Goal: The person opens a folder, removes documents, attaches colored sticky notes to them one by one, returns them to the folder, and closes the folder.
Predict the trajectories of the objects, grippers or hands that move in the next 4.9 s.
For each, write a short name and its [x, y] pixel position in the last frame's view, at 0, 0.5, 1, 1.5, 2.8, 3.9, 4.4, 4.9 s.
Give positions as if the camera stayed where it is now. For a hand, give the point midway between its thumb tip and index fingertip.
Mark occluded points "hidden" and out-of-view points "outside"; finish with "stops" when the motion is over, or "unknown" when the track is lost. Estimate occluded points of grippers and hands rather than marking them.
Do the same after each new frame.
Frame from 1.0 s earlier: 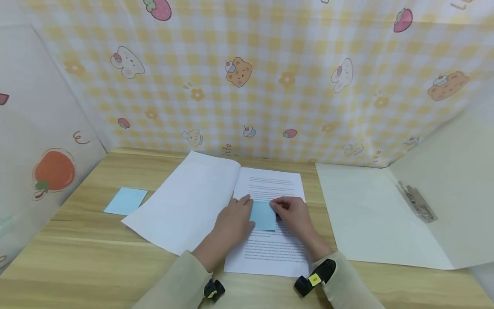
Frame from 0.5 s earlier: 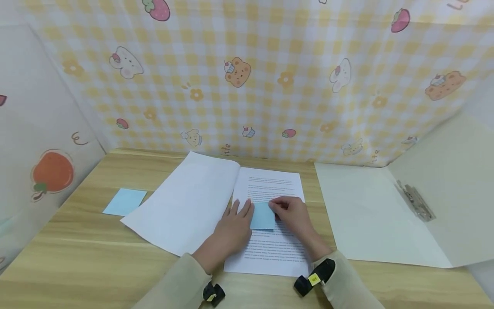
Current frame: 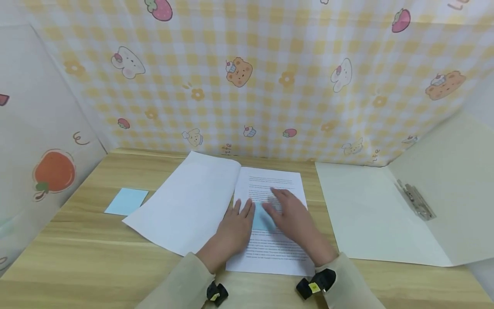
blue sticky note: [262, 217] [267, 211] [269, 207] [263, 216] stops
white printed document stack: [259, 193] [259, 193] [259, 193] [259, 193] [259, 193] [240, 212] stops
left hand: [249, 216] [249, 217] [250, 215] [250, 215] [209, 203] [141, 215] [141, 203] [150, 200]
right hand: [262, 199] [241, 213] [245, 212] [269, 213] [282, 236] stops

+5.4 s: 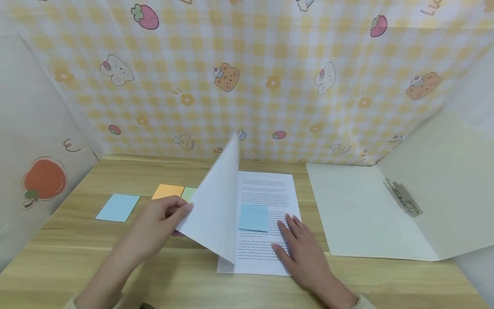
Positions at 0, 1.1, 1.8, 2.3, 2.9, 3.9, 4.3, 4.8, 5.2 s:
white printed document stack: [234, 216] [263, 219] [265, 219] [264, 222] [262, 222] [261, 223] [262, 222] stops
left hand: [189, 211] [252, 236] [280, 248] [256, 224] [239, 226] [241, 184] [232, 184] stops
right hand: [273, 236] [287, 221] [290, 213] [297, 220] [293, 223] [269, 188] [270, 194] [271, 198] [272, 198]

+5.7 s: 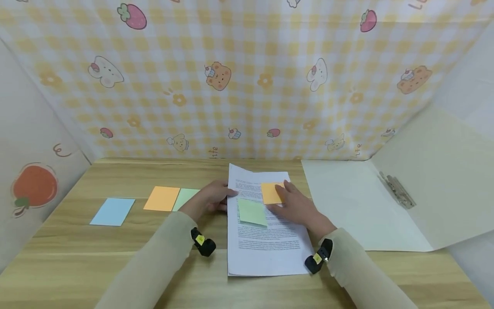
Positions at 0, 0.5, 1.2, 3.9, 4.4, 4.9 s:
white printed document stack: [268, 222] [269, 212] [299, 204] hidden [338, 211] [319, 217]
cream folder with metal clip: [389, 199] [389, 199] [389, 199] [288, 212] [281, 212] [260, 206]
left hand: [235, 190] [235, 181] [246, 177] [234, 259] [215, 258] [232, 238]
right hand: [270, 195] [300, 186] [326, 195] unknown

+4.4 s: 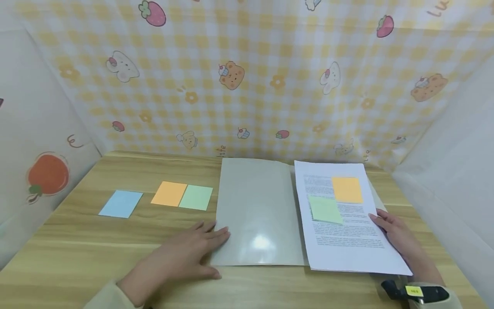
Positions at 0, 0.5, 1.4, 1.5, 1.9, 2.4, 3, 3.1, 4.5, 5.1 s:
white printed document stack: [345, 215] [325, 220] [331, 219] [330, 220] [323, 219] [321, 213] [315, 214] [315, 215] [314, 211] [314, 211]
cream folder with metal clip: [289, 213] [268, 207] [272, 205] [268, 205] [265, 205] [265, 204] [265, 204] [265, 204] [266, 208] [264, 209]
left hand: [222, 256] [239, 237] [225, 230] [219, 229] [214, 229] [214, 230] [215, 229] [215, 230] [252, 209] [266, 181]
right hand: [371, 212] [350, 213] [360, 212] [359, 212] [353, 211] [351, 205] [341, 204] [338, 206] [301, 226] [301, 226]

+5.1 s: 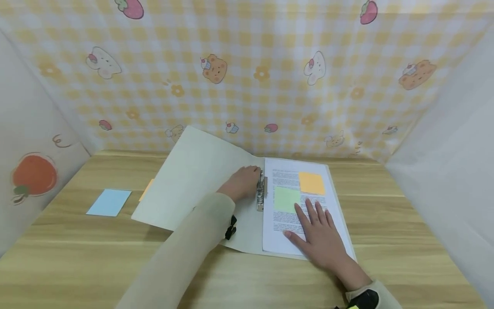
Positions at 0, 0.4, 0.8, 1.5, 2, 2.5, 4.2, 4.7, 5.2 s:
cream folder with metal clip: [253, 204] [253, 204] [253, 204] [254, 186] [253, 186] [253, 187] [239, 204] [237, 207] [233, 209]
left hand: [255, 176] [257, 175] [258, 174] [258, 201] [255, 211] [258, 215] [100, 170] unknown

